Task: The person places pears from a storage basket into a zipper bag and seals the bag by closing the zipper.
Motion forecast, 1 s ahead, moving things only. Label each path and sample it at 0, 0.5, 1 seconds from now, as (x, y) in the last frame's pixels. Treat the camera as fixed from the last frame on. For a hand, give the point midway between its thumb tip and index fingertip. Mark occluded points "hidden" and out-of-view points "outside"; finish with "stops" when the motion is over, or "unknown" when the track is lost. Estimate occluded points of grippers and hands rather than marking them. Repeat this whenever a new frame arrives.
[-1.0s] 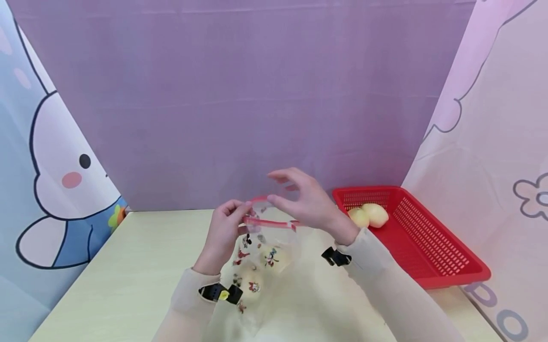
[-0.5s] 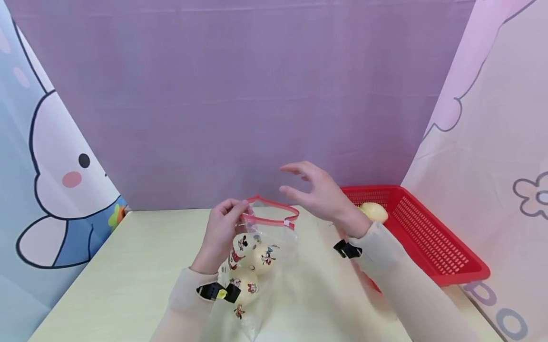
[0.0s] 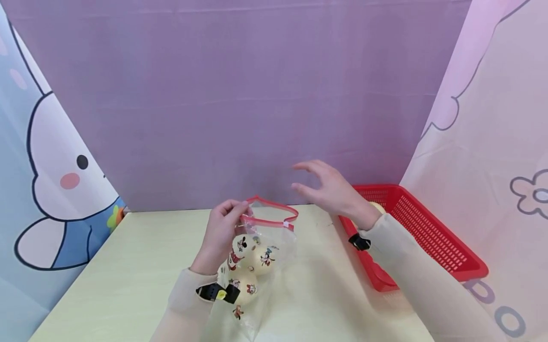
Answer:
right hand: (290, 178) (307, 182) (321, 186)

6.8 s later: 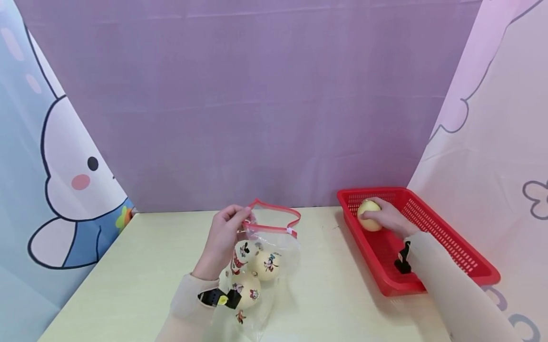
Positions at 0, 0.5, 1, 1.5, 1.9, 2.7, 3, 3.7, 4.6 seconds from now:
round pale yellow pear: (370, 216) (367, 209) (356, 204) (347, 203) (342, 202) (334, 200) (325, 201) (309, 207) (295, 217)
right hand: (360, 211) (357, 203) (347, 199) (336, 199) (332, 198) (323, 197) (314, 197) (296, 201) (282, 213)

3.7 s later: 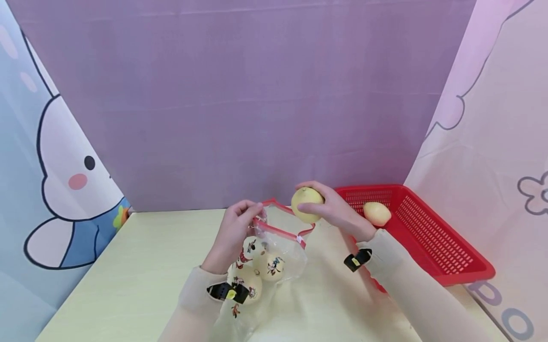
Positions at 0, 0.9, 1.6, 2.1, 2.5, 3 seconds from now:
round pale yellow pear: (307, 204) (294, 215) (283, 272) stops
right hand: (295, 199) (281, 210) (287, 205) (291, 204) (302, 204) (316, 200)

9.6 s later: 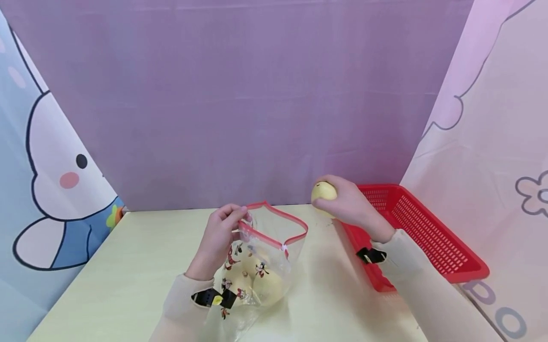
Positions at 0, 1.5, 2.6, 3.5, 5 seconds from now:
clear zipper bag with red seal: hidden (256, 266) (256, 265) (257, 264) (269, 241)
oval pale yellow pear: hidden (282, 211) (271, 260) (271, 261) hidden

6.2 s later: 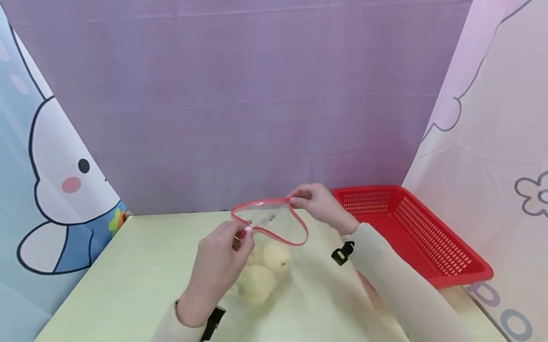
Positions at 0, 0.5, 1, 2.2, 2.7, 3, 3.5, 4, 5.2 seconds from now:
clear zipper bag with red seal: (270, 249) (269, 244) (271, 237) (281, 240) (279, 242) (279, 244) (275, 250) (274, 256) (276, 255)
round pale yellow pear: (256, 284) (259, 277) (253, 266) (263, 271) (261, 272) (260, 273) stops
oval pale yellow pear: (277, 256) (289, 258) (288, 255) (299, 262) (297, 266) (295, 268) (293, 272) stops
left hand: (247, 235) (232, 220) (219, 210) (227, 211) (227, 210) (229, 210) (233, 212) stops
right hand: (286, 203) (301, 191) (320, 192) (332, 198) (316, 201) (294, 206) (255, 211) (233, 210) (244, 213)

